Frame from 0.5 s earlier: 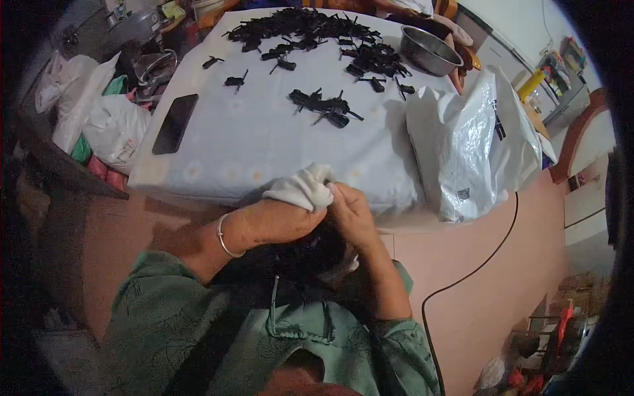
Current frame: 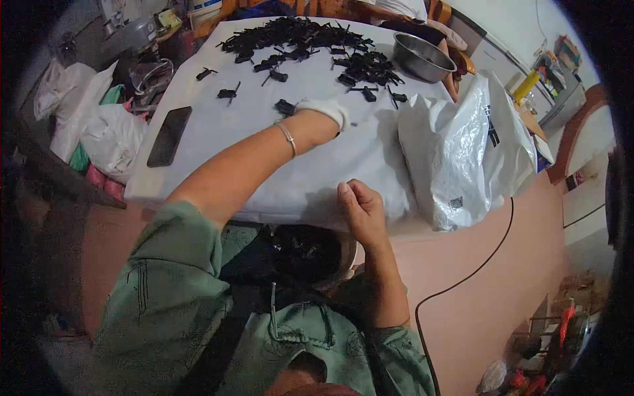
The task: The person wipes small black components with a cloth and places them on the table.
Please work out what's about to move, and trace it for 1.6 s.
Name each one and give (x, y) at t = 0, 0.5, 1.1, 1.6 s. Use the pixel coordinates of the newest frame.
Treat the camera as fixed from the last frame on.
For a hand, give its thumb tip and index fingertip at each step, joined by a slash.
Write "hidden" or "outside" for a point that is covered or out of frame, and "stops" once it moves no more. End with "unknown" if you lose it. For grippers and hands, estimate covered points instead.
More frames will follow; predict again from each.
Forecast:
white cloth: (325, 109) (291, 156) (291, 155) (299, 150)
small black plastic component: (325, 130) (326, 141) (328, 146) (324, 161)
small black plastic component: (322, 154) (319, 174) (311, 182) hidden
left hand: (333, 121)/(333, 121) (309, 157)/(319, 150) (316, 160)/(318, 150) (316, 172)/(326, 157)
right hand: (342, 185)/(344, 203) (336, 173)/(349, 162) (323, 182)/(329, 181) (320, 178)/(329, 179)

